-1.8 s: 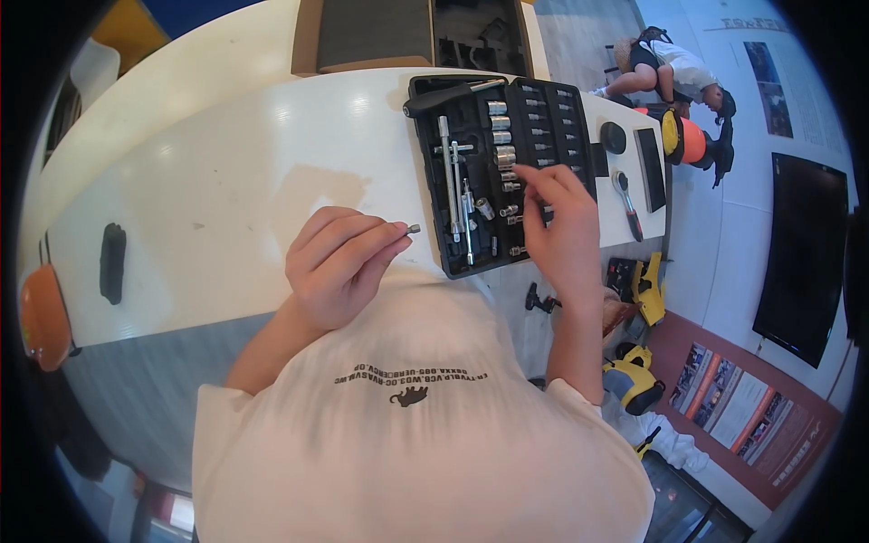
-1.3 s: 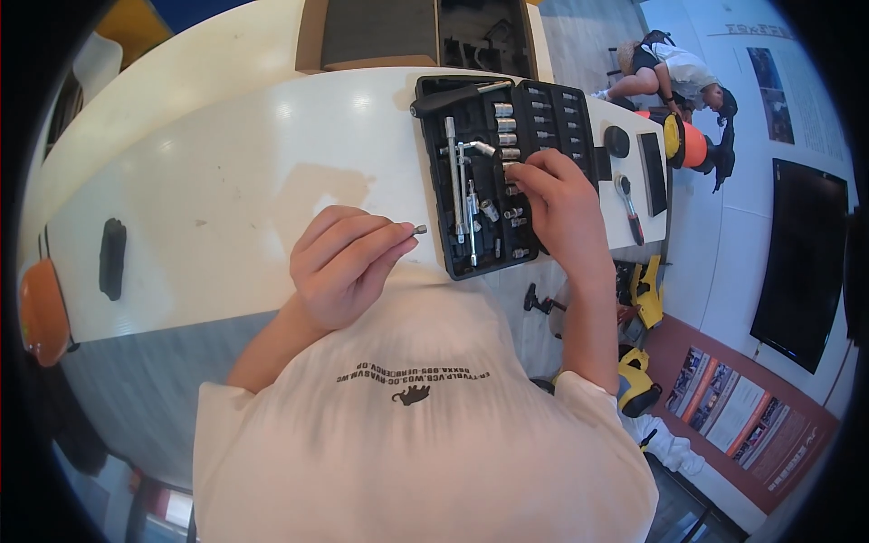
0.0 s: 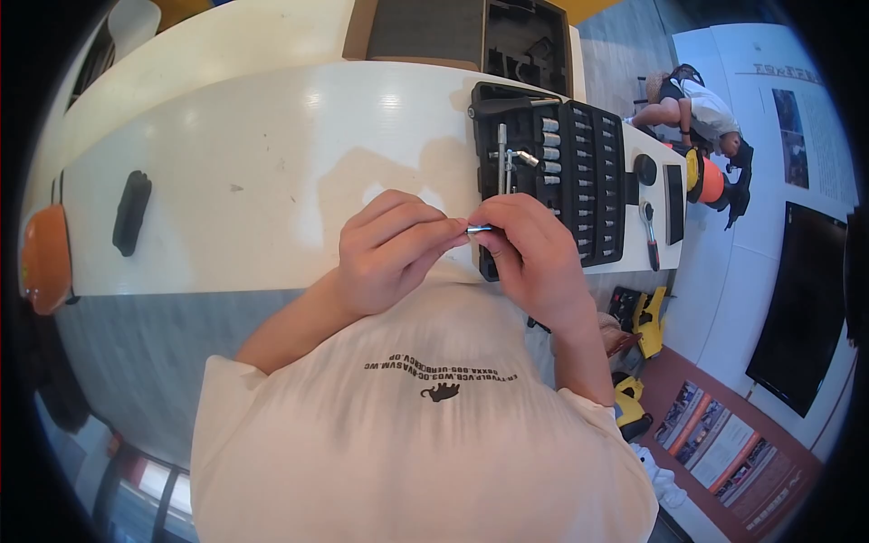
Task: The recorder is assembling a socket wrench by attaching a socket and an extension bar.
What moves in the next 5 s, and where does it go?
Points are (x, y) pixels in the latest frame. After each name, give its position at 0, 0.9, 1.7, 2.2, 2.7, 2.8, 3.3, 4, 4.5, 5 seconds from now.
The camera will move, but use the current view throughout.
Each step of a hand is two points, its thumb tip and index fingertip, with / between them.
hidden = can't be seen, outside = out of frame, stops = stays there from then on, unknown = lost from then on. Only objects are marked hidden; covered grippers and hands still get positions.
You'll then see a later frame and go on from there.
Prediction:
larger chrome socket: (479, 231) (476, 228) (542, 213) (551, 179) stops
small chrome socket: hidden hidden hidden hidden hidden hidden (550, 211) (492, 233) (489, 234) (498, 230)
right hand: (480, 235)/(482, 221) (479, 234)/(477, 221) (544, 218)/(542, 205) (555, 199)/(555, 182) (559, 202)/(560, 187) (559, 202)/(560, 187) (552, 217)/(552, 205) (499, 238)/(496, 221) (487, 244)/(487, 225) (497, 232)/(502, 214)

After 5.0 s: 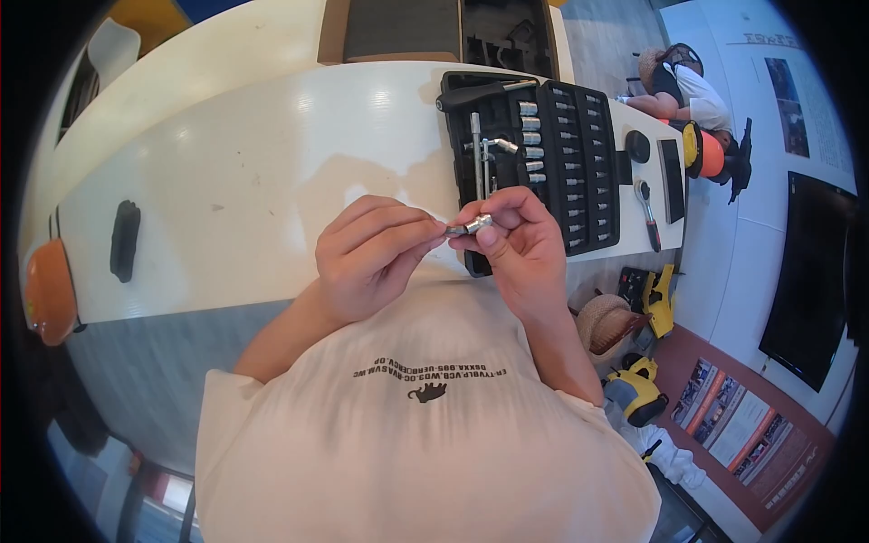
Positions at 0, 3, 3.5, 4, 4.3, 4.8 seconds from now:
gray screwdriver bit: (452, 231) (443, 227) (443, 226) (442, 229) (443, 228) (431, 224)
small chrome socket: (479, 224) (538, 190) stops
chrome socket: (538, 178) (536, 177) (538, 188) (504, 216) (463, 227) (449, 223)
right hand: (478, 227)/(482, 208) (546, 184)/(543, 173) (547, 192)/(549, 180) (507, 223)/(508, 207) (473, 231)/(471, 219) (452, 231)/(460, 202)

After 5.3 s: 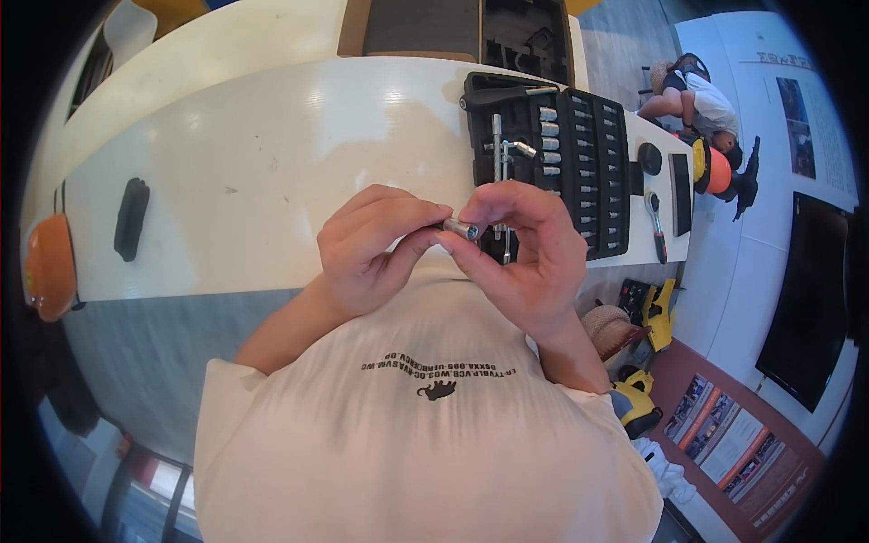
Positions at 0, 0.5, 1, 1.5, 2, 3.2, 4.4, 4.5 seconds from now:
gray screwdriver bit: (441, 223) (439, 223) (445, 225) (441, 228) (436, 233) (423, 230) (413, 196) (413, 188)
chrome socket: (462, 228) (458, 222) (467, 225) (462, 230) (448, 235) (447, 226) (440, 208) (440, 201)
left hand: (435, 229)/(438, 210) (440, 230)/(434, 210) (445, 232)/(441, 215) (443, 235)/(436, 219) (439, 238)/(437, 219) (440, 248)/(440, 208) (436, 220)/(432, 202) (438, 213)/(432, 196)
right hand: (441, 241)/(475, 191) (446, 236)/(469, 204) (466, 229)/(471, 214) (458, 234)/(476, 223) (448, 230)/(467, 241) (472, 243)/(465, 223) (569, 204)/(576, 190) (605, 204)/(614, 193)

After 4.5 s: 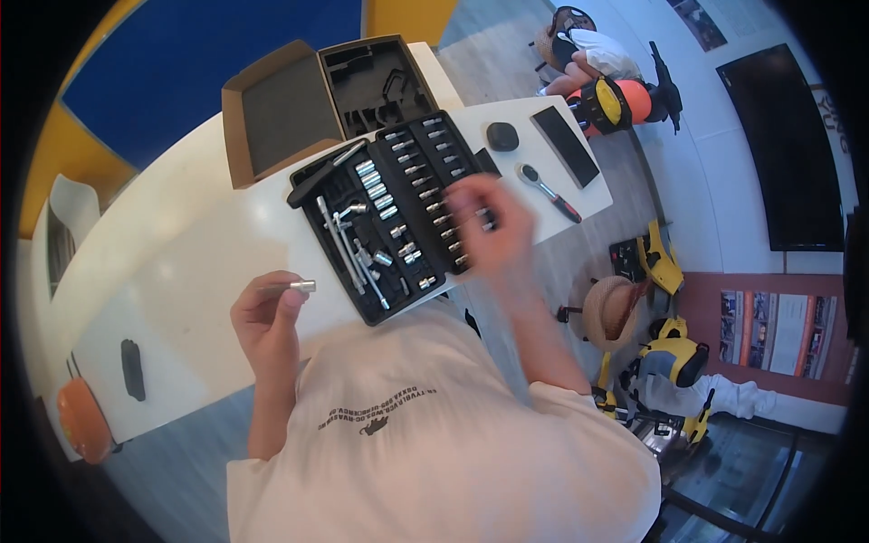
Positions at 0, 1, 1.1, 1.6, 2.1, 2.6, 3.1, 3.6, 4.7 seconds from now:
gray screwdriver bit: (280, 286) (449, 204) (448, 210) (438, 220) (431, 252) (413, 238) (449, 282) (569, 310) (684, 337)
chrome socket: (304, 286) (469, 235) (465, 242) (451, 255) (438, 283) (415, 269) (431, 314) (539, 332) (665, 340)
ratchet wrench with black and red grip: (550, 194) (516, 264) (511, 270) (500, 275) (489, 296) (465, 293) (471, 344) (555, 355) (651, 364)
left hand: (304, 296)/(299, 285) (463, 220)/(469, 220) (462, 228)/(468, 232) (451, 238)/(452, 249) (438, 284)/(446, 275) (418, 258)/(427, 269) (430, 290)/(446, 328) (556, 317)/(546, 349) (683, 331)/(671, 351)
right hand: (455, 211)/(460, 196) (532, 272)/(524, 255) (526, 276)/(518, 263) (523, 271)/(503, 264) (509, 297)/(494, 287) (482, 305)/(476, 284) (486, 351)/(478, 337) (564, 360)/(560, 352) (650, 371)/(654, 361)

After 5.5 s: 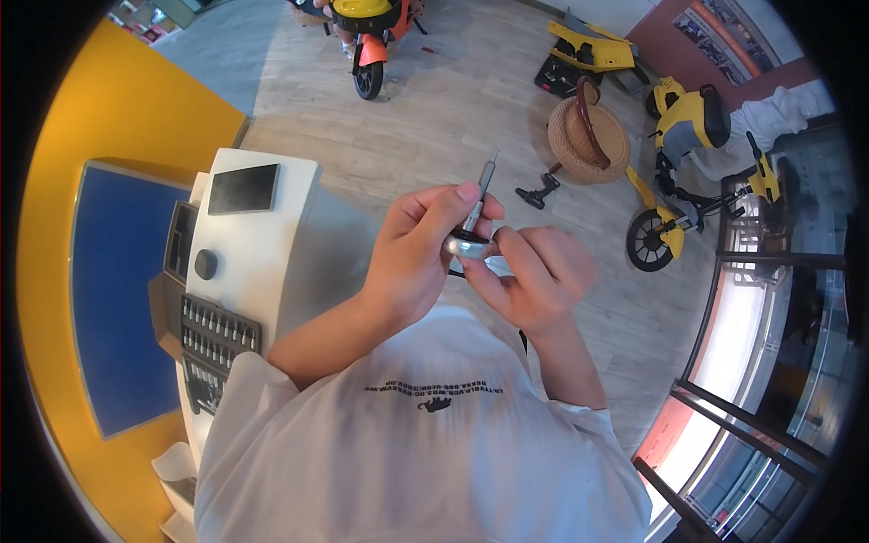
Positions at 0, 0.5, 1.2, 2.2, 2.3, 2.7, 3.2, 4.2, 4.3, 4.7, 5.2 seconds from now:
gray screwdriver bit: (485, 179) (478, 197) (482, 209) (540, 64) (539, 42) (543, 18) (536, 33) (543, 37) (544, 37) (558, 49) hidden
chrome socket: (472, 219) (466, 241) (482, 248) (561, 73) (565, 55) (564, 26) (555, 36) (563, 45) (563, 45) (569, 58) (556, 76)
ratchet wrench with black and red grip: (494, 248) (492, 261) (509, 267) (565, 99) (568, 83) (568, 46) (560, 55) (578, 55) (579, 55) (590, 70) (578, 80)
left hand: (459, 184)/(488, 210) (455, 210)/(480, 235) (478, 203)/(492, 224) (524, 57)/(538, 60) (525, 38)/(537, 39) (532, 14)/(541, 15) (539, 35)/(543, 32) (548, 35)/(549, 40) (549, 35)/(549, 39) (561, 51)/(559, 49) (546, 79)/(549, 80)
right hand: (460, 252)/(499, 238) (463, 262)/(497, 251) (467, 276)/(511, 259) (594, 86)/(555, 113) (596, 68)/(560, 95) (595, 33)/(563, 57) (581, 40)/(556, 58) (566, 44)/(568, 54) (565, 47)/(568, 57) (563, 66)/(581, 56) (547, 80)/(582, 75)

